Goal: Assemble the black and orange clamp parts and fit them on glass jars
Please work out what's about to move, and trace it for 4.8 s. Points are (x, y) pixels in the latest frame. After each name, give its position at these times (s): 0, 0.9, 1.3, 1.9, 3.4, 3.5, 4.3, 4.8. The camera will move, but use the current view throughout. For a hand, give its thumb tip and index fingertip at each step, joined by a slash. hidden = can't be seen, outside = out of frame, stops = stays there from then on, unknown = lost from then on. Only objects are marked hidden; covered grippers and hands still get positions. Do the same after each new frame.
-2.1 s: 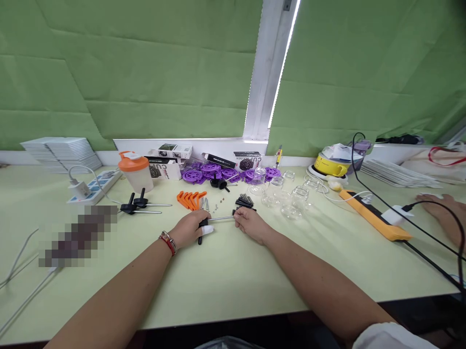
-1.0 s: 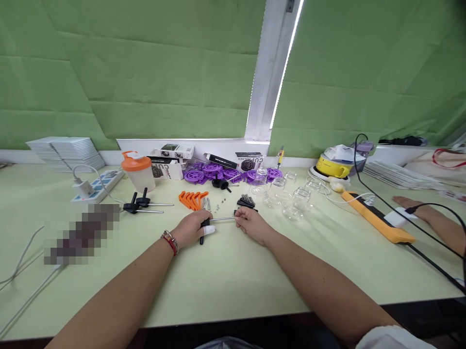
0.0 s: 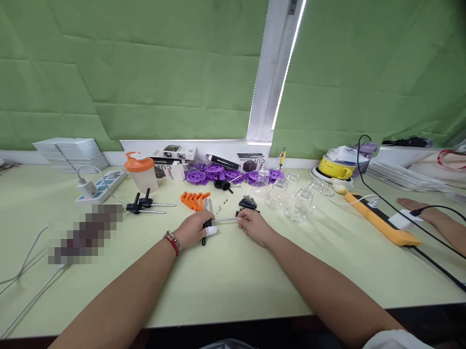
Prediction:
black clamp piece with metal rod: (213, 223) (208, 193) (237, 180) (232, 185) stops
black clamp piece with metal rod: (150, 202) (150, 202) (147, 201) (163, 197) (204, 227) (206, 228) (211, 224) (211, 223)
left hand: (217, 228)/(215, 223) (196, 203)/(194, 190) (161, 207)/(165, 203) (164, 202)/(175, 197) (213, 223)/(210, 231) (216, 225)/(213, 228) (213, 230)/(213, 224) (213, 230)/(213, 224)
right hand: (238, 219)/(238, 220) (217, 205)/(219, 210) (240, 190)/(239, 191) (237, 192)/(239, 193) (224, 221)/(225, 221) (226, 222)/(228, 223) (235, 219)/(236, 219) (234, 218)/(236, 220)

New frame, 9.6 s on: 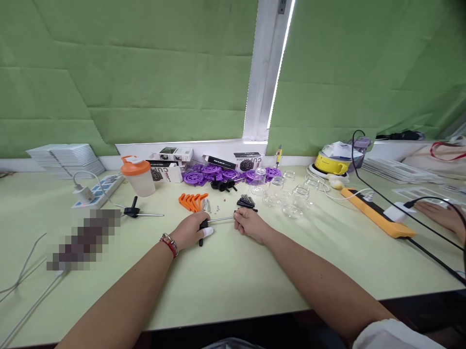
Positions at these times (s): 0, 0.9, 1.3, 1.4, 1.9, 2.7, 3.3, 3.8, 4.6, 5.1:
black clamp piece with metal rod: (210, 223) (209, 222) (210, 221) (210, 221) (209, 220) (209, 221) (202, 212) (212, 183) (237, 183) (237, 183)
black clamp piece with metal rod: (135, 211) (135, 211) (135, 211) (135, 211) (135, 211) (135, 211) (135, 211) (135, 211) (151, 210) (160, 207)
left hand: (213, 229)/(210, 225) (211, 230)/(210, 224) (212, 228)/(211, 222) (212, 228)/(211, 223) (211, 227)/(211, 222) (211, 228)/(211, 222) (207, 219)/(207, 209) (189, 203)/(182, 188) (155, 212)/(150, 202) (167, 209)/(161, 200)
right hand: (234, 215)/(236, 221) (234, 214)/(237, 222) (235, 214)/(237, 217) (235, 214)/(237, 219) (235, 211)/(237, 218) (234, 214)/(236, 220) (229, 216)/(229, 221) (219, 195)/(222, 200) (238, 191)/(241, 190) (224, 197)/(224, 196)

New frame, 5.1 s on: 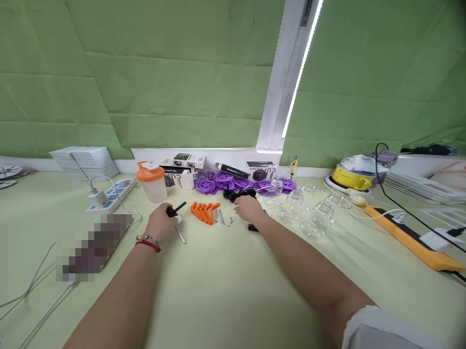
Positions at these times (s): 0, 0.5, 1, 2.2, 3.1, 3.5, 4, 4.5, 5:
black clamp piece with metal rod: (173, 215) (186, 214) (184, 215) (223, 236) stops
left hand: (179, 218)/(174, 208) (198, 214)/(192, 212) (194, 204)/(191, 213) (227, 237)/(222, 241) stops
right hand: (238, 208)/(238, 206) (243, 212)/(237, 212) (223, 220)/(219, 222) (250, 234)/(250, 232) (249, 231)/(249, 231) (249, 231)/(249, 231) (249, 231)/(250, 234) stops

